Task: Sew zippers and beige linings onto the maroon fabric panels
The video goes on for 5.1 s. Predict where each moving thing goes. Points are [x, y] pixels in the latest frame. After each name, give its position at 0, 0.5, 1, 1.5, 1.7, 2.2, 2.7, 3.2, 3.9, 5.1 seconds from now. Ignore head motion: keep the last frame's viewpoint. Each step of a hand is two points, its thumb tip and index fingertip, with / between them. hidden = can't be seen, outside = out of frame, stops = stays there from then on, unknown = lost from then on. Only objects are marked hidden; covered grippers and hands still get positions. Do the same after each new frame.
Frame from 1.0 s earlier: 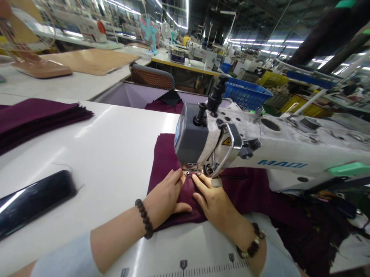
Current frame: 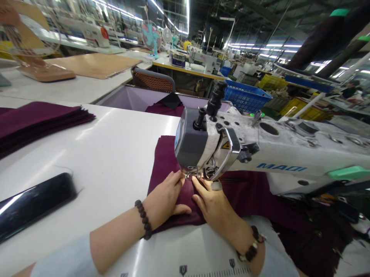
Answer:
maroon fabric panel with zipper and dark backing: [232, 189] [233, 188] [231, 188] [237, 189] [224, 208] [211, 241] [200, 235] [196, 233] [201, 246] [236, 264]
left hand: [190, 214]/[191, 178] [190, 208]/[188, 176] [190, 208]/[189, 176] [184, 201]/[187, 177] [170, 184]/[177, 177] [166, 202]/[172, 206] [183, 199]/[187, 188] [186, 199]/[191, 193] outside/[169, 274] outside
right hand: [197, 194]/[192, 177] [195, 191]/[192, 177] [195, 190]/[191, 176] [205, 194]/[208, 181] [215, 225]/[205, 216] [207, 211]/[199, 202] [197, 200]/[190, 182] [197, 200]/[188, 183] [201, 204]/[206, 223] unknown

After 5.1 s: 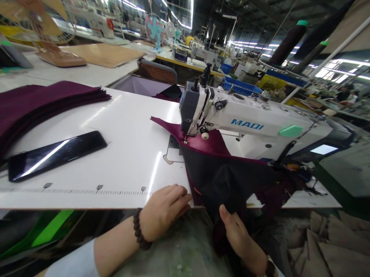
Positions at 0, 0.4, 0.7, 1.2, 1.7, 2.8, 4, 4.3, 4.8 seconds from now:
maroon fabric panel with zipper and dark backing: [211, 173] [211, 172] [210, 172] [207, 172] [202, 173] [194, 186] [190, 179] [190, 176] [190, 167]
left hand: [189, 202]/[191, 199] [191, 205]/[192, 210] [190, 205]/[183, 219] [189, 204]/[183, 217] [187, 207]/[183, 208] [182, 200]/[187, 177] [183, 209]/[188, 179] [184, 203]/[187, 177] [184, 186]/[185, 162]

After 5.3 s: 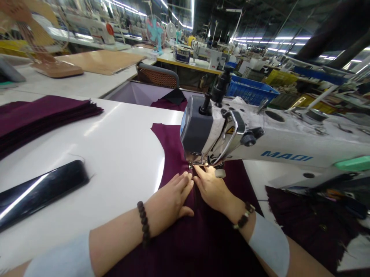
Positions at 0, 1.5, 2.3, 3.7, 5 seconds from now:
maroon fabric panel with zipper and dark backing: [197, 189] [195, 170] [194, 162] [196, 162] [215, 191]
left hand: [191, 214]/[193, 181] [188, 204]/[193, 182] [187, 186]/[192, 175] [184, 182]/[192, 173] [196, 200]/[189, 171]
right hand: [196, 177]/[193, 168] [201, 177]/[194, 167] [201, 171]/[197, 174] [201, 171]/[196, 172] [197, 183]/[193, 169]

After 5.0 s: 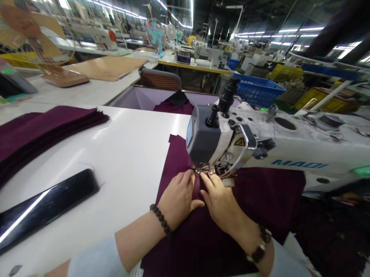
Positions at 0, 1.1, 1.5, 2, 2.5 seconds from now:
left hand: [204, 206]/[195, 176] [200, 203]/[197, 174] [202, 199]/[199, 174] stops

